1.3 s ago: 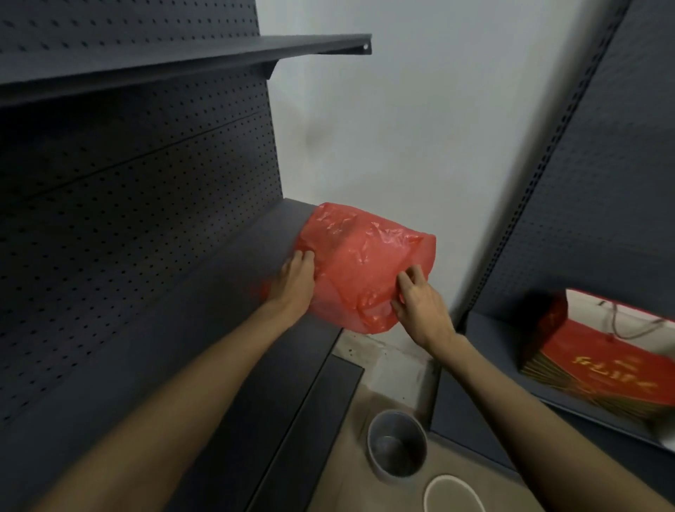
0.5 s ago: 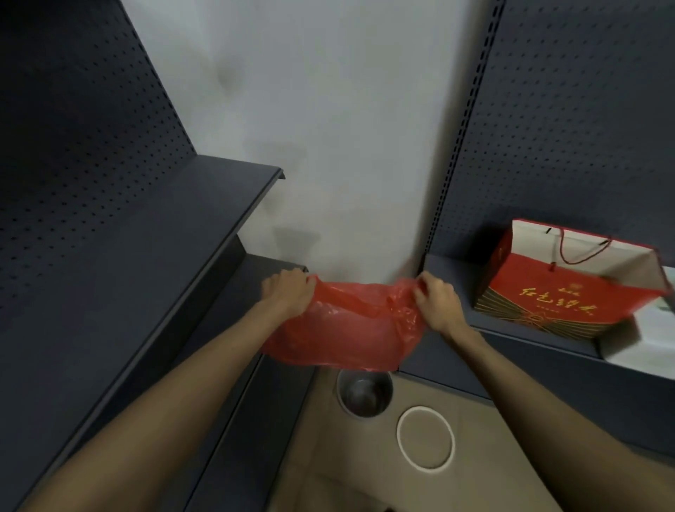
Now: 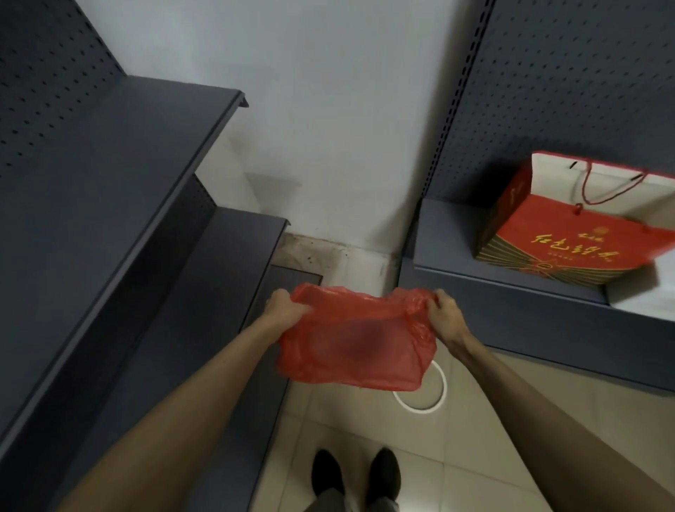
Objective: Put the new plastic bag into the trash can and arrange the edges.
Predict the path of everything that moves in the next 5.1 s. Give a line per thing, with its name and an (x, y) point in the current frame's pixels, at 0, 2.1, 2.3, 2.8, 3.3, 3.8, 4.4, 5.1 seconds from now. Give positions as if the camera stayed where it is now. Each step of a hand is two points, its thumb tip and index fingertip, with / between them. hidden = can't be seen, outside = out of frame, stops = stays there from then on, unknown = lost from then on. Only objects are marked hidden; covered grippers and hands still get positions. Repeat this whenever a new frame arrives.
red plastic bag: (356, 338) (361, 352) (361, 351) (357, 355) (359, 349) (358, 350) (362, 352) (364, 353)
left hand: (315, 310)/(304, 316) (350, 333)/(353, 334) (354, 336)/(355, 338) (339, 344)/(335, 345) (351, 340)/(350, 341) (332, 334)/(332, 336) (333, 331)/(325, 337) (331, 333)/(326, 334)

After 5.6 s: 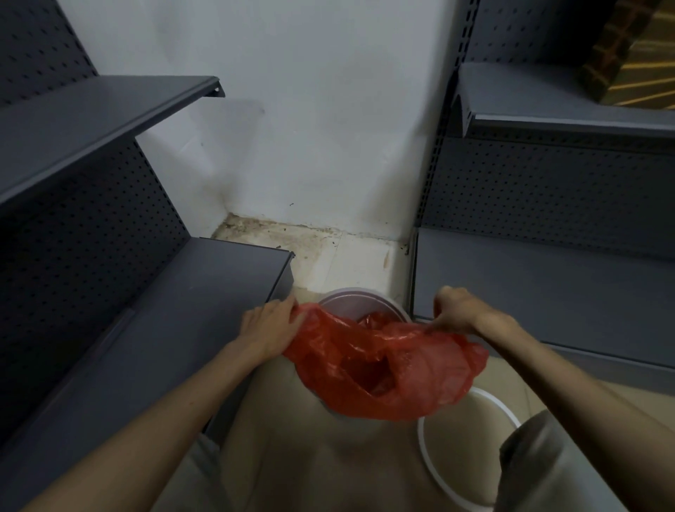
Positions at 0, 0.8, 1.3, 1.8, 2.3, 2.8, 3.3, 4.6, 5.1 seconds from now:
red plastic bag: (380, 365) (367, 359) (359, 345) (358, 331) (356, 331) (356, 335) (360, 346) (361, 358) (358, 350)
left hand: (309, 306)/(294, 315) (307, 306)/(304, 317) (301, 302)/(297, 311) (310, 295)/(307, 306) (306, 296)/(294, 305) (307, 308)/(299, 324) (316, 342)/(309, 325) (330, 411)/(302, 327) (331, 400)/(294, 327)
right hand: (419, 332)/(438, 320) (410, 304)/(419, 314) (412, 298)/(421, 306) (411, 283)/(415, 290) (404, 290)/(410, 295) (386, 306)/(404, 320) (395, 339)/(396, 333) (404, 352)/(399, 342) (401, 388)/(413, 321)

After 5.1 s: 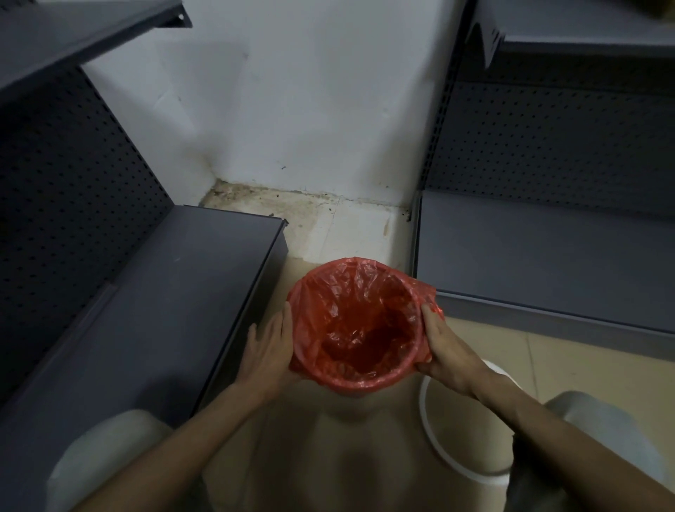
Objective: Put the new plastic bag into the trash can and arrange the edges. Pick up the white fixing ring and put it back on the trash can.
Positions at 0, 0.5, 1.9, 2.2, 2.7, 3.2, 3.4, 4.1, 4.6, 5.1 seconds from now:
red plastic bag: (358, 323) (354, 311) (344, 303) stops
white fixing ring: (475, 421) (475, 421) (475, 421) (475, 421) (477, 415) (546, 394) (558, 349) (346, 303) (347, 299) (349, 299)
left hand: (329, 377)/(287, 301) (322, 349)/(295, 294) (467, 302)/(464, 293) (491, 361)/(482, 350) (438, 380)/(429, 371) (478, 350)/(472, 340) (477, 309)/(472, 302) (286, 297)/(285, 287) (291, 291)/(282, 262) (300, 295)/(288, 263)
right hand: (404, 364)/(418, 292) (394, 317)/(397, 278) (520, 339)/(531, 339) (561, 407)/(576, 417) (525, 442)/(539, 448) (630, 425)/(642, 427) (649, 371)/(663, 372) (397, 282)/(396, 260) (398, 281)/(396, 258) (398, 284)/(401, 258)

